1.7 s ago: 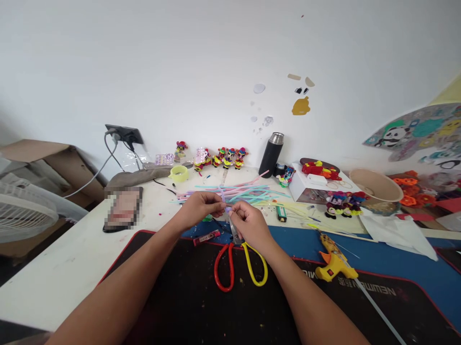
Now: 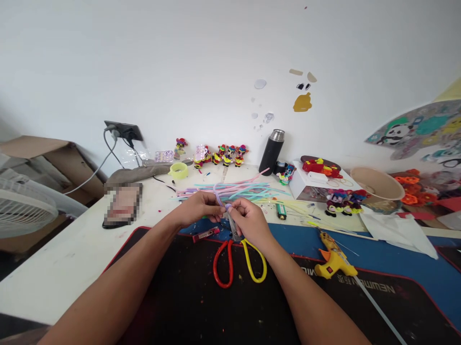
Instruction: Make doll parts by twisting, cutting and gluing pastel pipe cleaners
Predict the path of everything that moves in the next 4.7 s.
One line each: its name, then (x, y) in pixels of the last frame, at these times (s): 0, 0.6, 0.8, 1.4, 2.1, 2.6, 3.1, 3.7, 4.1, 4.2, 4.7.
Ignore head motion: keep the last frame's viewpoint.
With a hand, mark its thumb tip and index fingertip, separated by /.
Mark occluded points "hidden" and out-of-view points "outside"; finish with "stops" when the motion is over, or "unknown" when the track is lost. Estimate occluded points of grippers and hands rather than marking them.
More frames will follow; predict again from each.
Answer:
left hand: (229, 215)/(223, 213) (226, 213)/(221, 216) (231, 212)/(223, 213) (235, 204)/(226, 207) (236, 205)/(228, 207) (229, 210)/(225, 212) (235, 203)/(227, 207) (233, 204)/(226, 209) (228, 212)/(221, 214) (230, 211)/(221, 213) (234, 201)/(227, 206)

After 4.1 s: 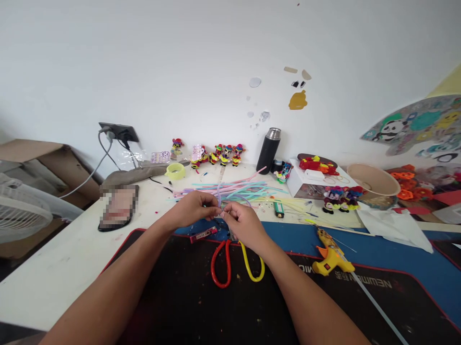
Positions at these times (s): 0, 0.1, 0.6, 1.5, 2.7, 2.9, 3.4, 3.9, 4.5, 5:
lavender pipe cleaner: (220, 201) (219, 200) (223, 196) (221, 197) (222, 194) stops
left hand: (224, 211)/(217, 214) (226, 211)/(218, 212) (231, 200)/(223, 205) (227, 211)/(220, 212) (230, 206)/(222, 208) (231, 202)/(225, 206) (227, 210)/(221, 211) (230, 201)/(224, 206) (230, 204)/(223, 207) (231, 208)/(224, 210)
right hand: (221, 212)/(223, 217) (222, 210)/(224, 215) (227, 202)/(231, 208) (222, 211)/(225, 215) (226, 206)/(228, 210) (228, 203)/(231, 208) (223, 211)/(225, 214) (227, 203)/(230, 208) (227, 205)/(230, 210) (229, 202)/(233, 207)

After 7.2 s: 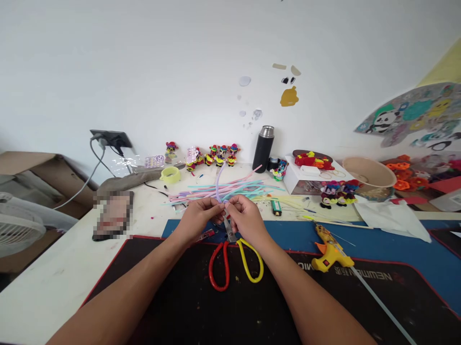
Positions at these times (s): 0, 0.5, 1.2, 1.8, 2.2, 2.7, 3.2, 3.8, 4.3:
left hand: (229, 208)/(223, 212) (225, 206)/(219, 209) (224, 214)/(217, 215) (225, 206)/(218, 208) (222, 207)/(218, 210) (221, 213)/(216, 214) (227, 206)/(220, 209) (225, 215)/(216, 216) (225, 210)/(217, 213)
right hand: (225, 204)/(229, 208) (223, 204)/(227, 209) (221, 214)/(223, 216) (224, 206)/(226, 210) (221, 209)/(224, 211) (220, 215)/(221, 218) (224, 205)/(226, 210) (223, 214)/(223, 215) (222, 210)/(223, 214)

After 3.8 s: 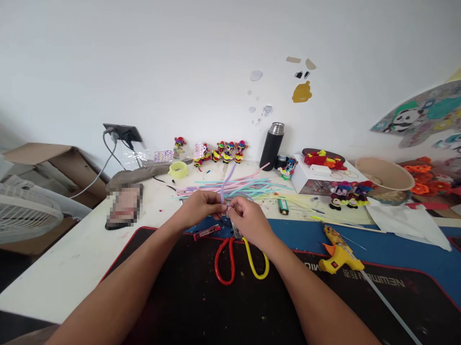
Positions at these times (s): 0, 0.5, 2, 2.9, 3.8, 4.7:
lavender pipe cleaner: (223, 192) (220, 190) (220, 187) (209, 190) (219, 189) (217, 187)
left hand: (232, 210)/(223, 211) (232, 206)/(224, 208) (232, 202)/(224, 209) (232, 206)/(227, 207) (231, 209)/(221, 211) (233, 201)/(227, 204)
right hand: (229, 209)/(230, 211) (229, 206)/(230, 210) (229, 202)/(232, 207) (230, 200)/(234, 206) (227, 209)/(229, 211) (230, 201)/(234, 207)

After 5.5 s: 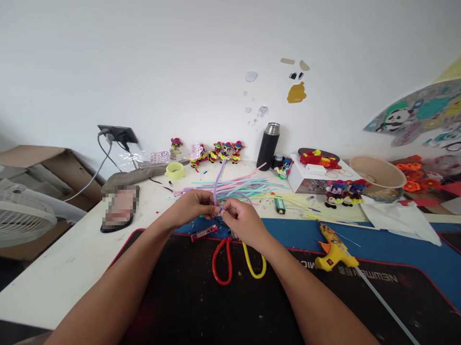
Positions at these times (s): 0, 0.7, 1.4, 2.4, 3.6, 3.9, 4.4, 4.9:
lavender pipe cleaner: (215, 191) (207, 190) (205, 194) (205, 189) (200, 196) (199, 194) (210, 194) (208, 190)
left hand: (223, 212)/(218, 212) (229, 203)/(224, 204) (225, 213)/(220, 212) (225, 202)/(221, 205) (224, 211)/(219, 210) (223, 208)/(219, 208) (224, 211)/(222, 212) (230, 201)/(226, 205)
right hand: (221, 212)/(225, 217) (227, 200)/(229, 208) (220, 212)/(223, 217) (222, 203)/(226, 208) (222, 203)/(227, 210) (222, 205)/(226, 210) (221, 212)/(223, 214) (225, 201)/(229, 206)

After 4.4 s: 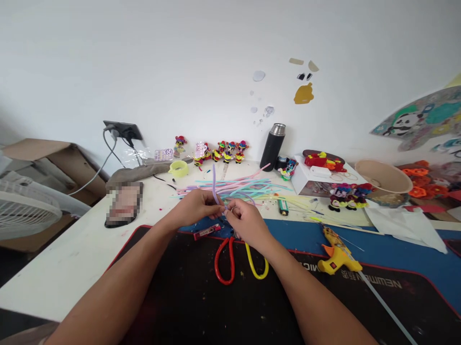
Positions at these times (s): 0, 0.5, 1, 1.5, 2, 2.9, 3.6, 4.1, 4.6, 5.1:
left hand: (229, 211)/(226, 211) (235, 201)/(230, 205) (236, 209)/(231, 209) (232, 207)/(225, 208) (231, 208)/(225, 208) (235, 205)/(228, 207) (231, 209)/(224, 211) (233, 202)/(226, 205) (232, 204)/(228, 208) (227, 208)/(222, 210)
right hand: (225, 211)/(227, 214) (230, 201)/(233, 206) (232, 199)/(236, 204) (229, 204)/(232, 209) (227, 206)/(230, 210) (231, 200)/(233, 204) (226, 207)/(230, 211) (228, 202)/(231, 207) (230, 201)/(233, 207) (224, 208)/(228, 211)

